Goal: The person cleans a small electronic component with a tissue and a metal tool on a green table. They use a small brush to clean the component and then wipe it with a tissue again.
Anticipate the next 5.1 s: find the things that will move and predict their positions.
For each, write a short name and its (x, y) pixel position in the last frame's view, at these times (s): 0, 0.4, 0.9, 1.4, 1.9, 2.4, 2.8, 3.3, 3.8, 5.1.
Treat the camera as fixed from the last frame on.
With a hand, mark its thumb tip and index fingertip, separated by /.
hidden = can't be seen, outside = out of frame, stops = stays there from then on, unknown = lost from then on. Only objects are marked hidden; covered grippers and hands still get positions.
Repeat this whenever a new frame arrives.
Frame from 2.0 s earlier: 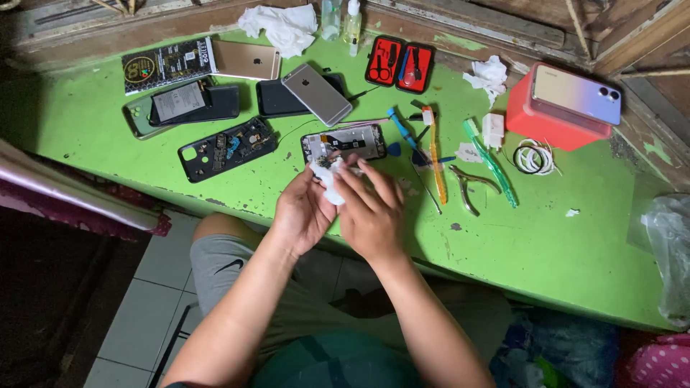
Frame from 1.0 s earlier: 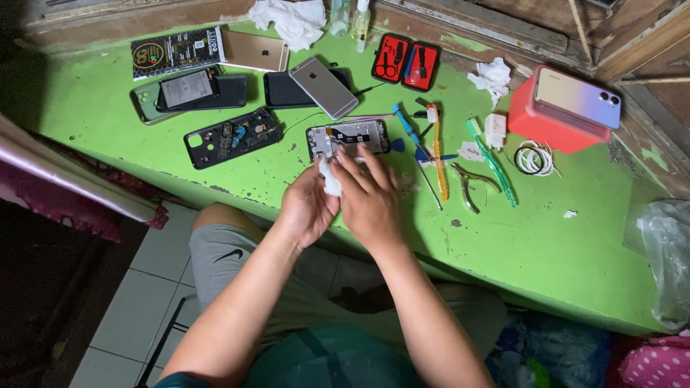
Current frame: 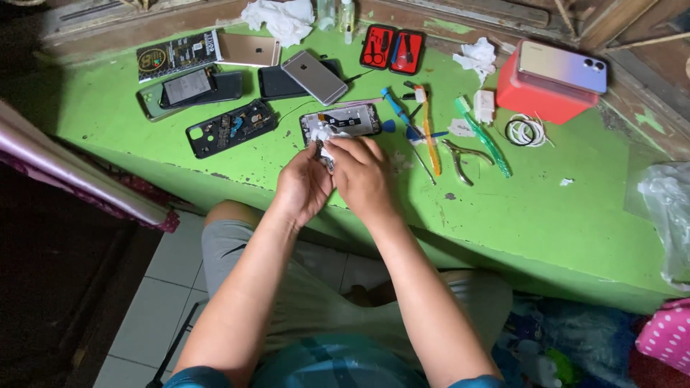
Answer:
crumpled white tissue: (322, 140) (326, 143) (430, 135) (455, 132) stops
small phone circuit board: (326, 157) (323, 157) (320, 149) (350, 157) (336, 160) (339, 151) (335, 158) (332, 163) stops
thin metal pick tool: (423, 163) (423, 163) (423, 163) (423, 163) (423, 163) (423, 163) (423, 163) (423, 163) (448, 165) (393, 216)
left hand: (309, 138)/(340, 139) (305, 135)/(339, 141) (294, 141)/(326, 130) (335, 168)/(347, 128) (326, 172)/(318, 141) (339, 170)/(315, 136) (334, 174)/(323, 139) (331, 188)/(314, 172) (319, 170)/(307, 145) (350, 209)/(361, 210)
right hand: (338, 155)/(326, 148) (344, 156)/(330, 142) (442, 143)/(436, 131) (363, 163)/(365, 145) (355, 167)/(346, 153) (358, 164)/(352, 154) (351, 170)/(347, 163) (360, 166)/(351, 153) (405, 143)/(400, 136) (393, 229)/(388, 213)

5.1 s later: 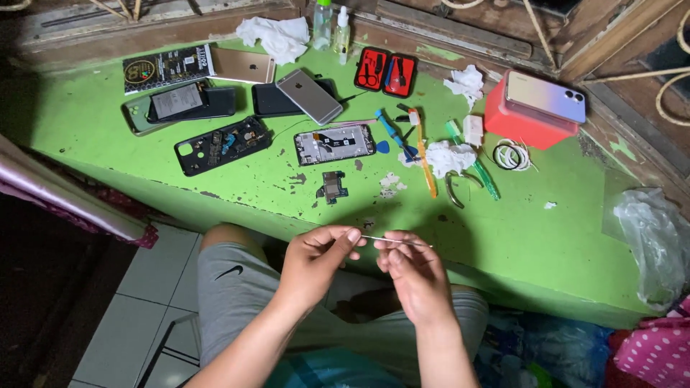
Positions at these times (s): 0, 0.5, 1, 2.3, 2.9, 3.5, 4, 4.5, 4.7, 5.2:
thin metal pick tool: (392, 240) (397, 233) (363, 265) hidden (375, 156) (357, 173) (381, 155) (385, 146) (372, 161) (359, 159)
left hand: (353, 234)/(363, 236) (349, 248)/(364, 258) (359, 246)/(377, 249) (339, 232)/(325, 241) (342, 189)/(337, 167) (347, 173)/(354, 180) (356, 171)/(353, 167) (310, 192)/(307, 193) (321, 202)/(318, 196) (342, 199)/(334, 184)
right hand: (394, 255)/(390, 238) (397, 236)/(376, 240) (369, 268)/(380, 299) (345, 237)/(354, 263) (383, 152)/(367, 155) (373, 156)/(358, 167) (381, 149)/(366, 158) (372, 151)/(365, 144) (359, 166)/(352, 160) (346, 168)/(343, 162)

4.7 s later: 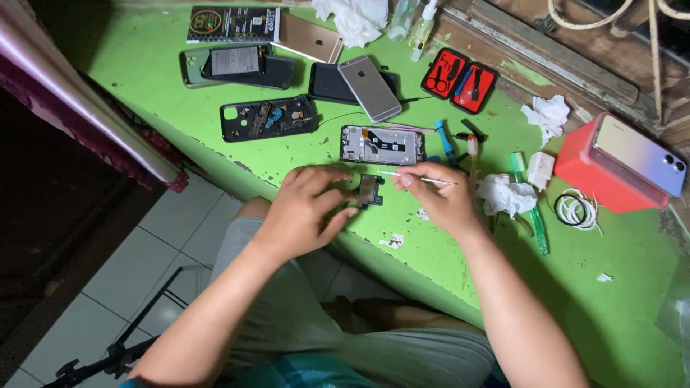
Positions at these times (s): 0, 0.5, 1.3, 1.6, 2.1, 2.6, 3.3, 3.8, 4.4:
thin metal pick tool: (418, 178) (406, 172) (409, 180) stops
left hand: (352, 208)/(351, 200) (375, 210)/(371, 191) (376, 253)/(378, 195) (377, 252)/(379, 196) (381, 247)/(378, 197) stops
right hand: (402, 179)/(397, 170) (387, 176)/(387, 169) (393, 183)/(397, 179) stops

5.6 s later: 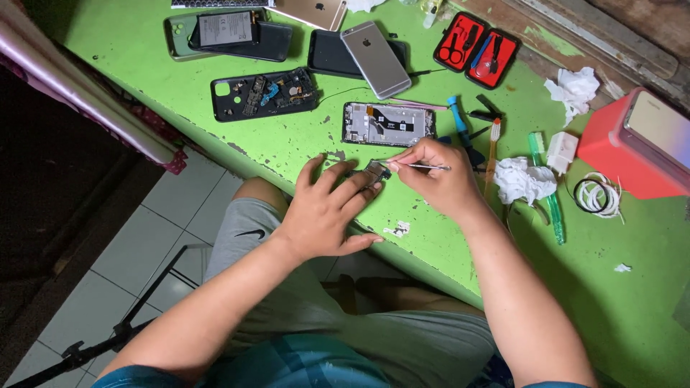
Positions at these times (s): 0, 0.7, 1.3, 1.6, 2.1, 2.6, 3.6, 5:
thin metal pick tool: (412, 165) (413, 165) (413, 163) (414, 164) (419, 149) (415, 143) stops
right hand: (394, 169)/(399, 166) (395, 168)/(401, 166) (394, 167)/(402, 164) (394, 168)/(402, 165) (398, 155)/(405, 151) stops

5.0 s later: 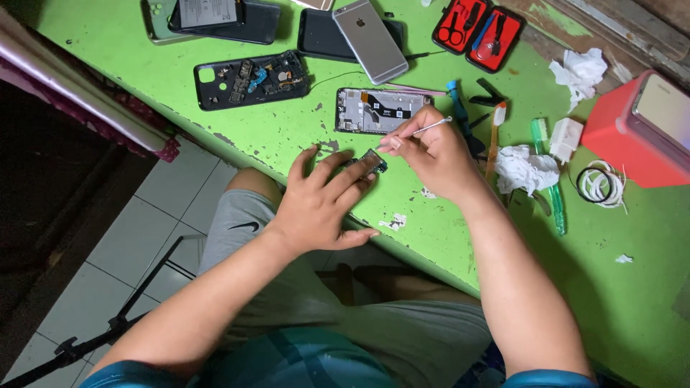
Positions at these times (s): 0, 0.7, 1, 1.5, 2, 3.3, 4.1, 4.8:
small phone circuit board: (370, 164) (369, 163) (370, 164) (370, 164) (371, 165) (371, 165) (366, 172) (375, 181)
thin metal pick tool: (414, 133) (415, 132) (413, 132) (416, 131) (415, 131) (418, 133) (419, 132) (435, 180)
left hand: (382, 230)/(372, 181) (382, 228)/(372, 180) (381, 228)/(370, 180) (381, 229)/(371, 179) (382, 230)/(373, 180) (381, 229)/(371, 181) (376, 242)/(384, 185) (367, 218)/(358, 190)
right hand: (393, 143)/(404, 135) (395, 141)/(403, 134) (393, 143)/(403, 137) (396, 142)/(405, 136) (395, 142)/(405, 135) (398, 144)/(408, 138) (410, 130)/(415, 122) (414, 175)/(416, 167)

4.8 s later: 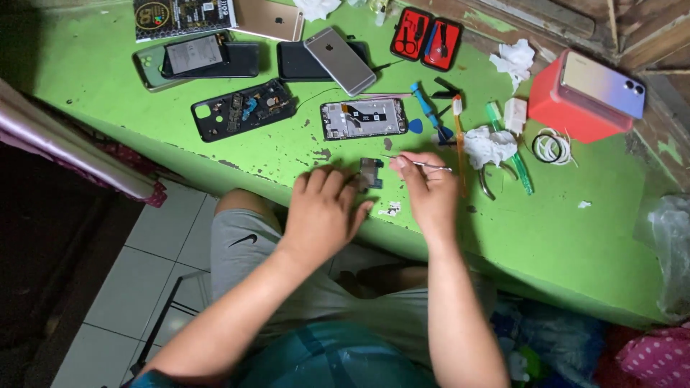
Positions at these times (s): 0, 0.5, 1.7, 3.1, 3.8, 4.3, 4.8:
thin metal pick tool: (418, 163) (420, 163) (405, 170) (412, 170) stops
left hand: (368, 206)/(356, 184) (373, 218)/(376, 181) stops
right hand: (400, 162)/(400, 156) (396, 159)/(403, 158) (379, 167)/(387, 167) (386, 162)/(390, 165) (388, 162)/(393, 164) stops

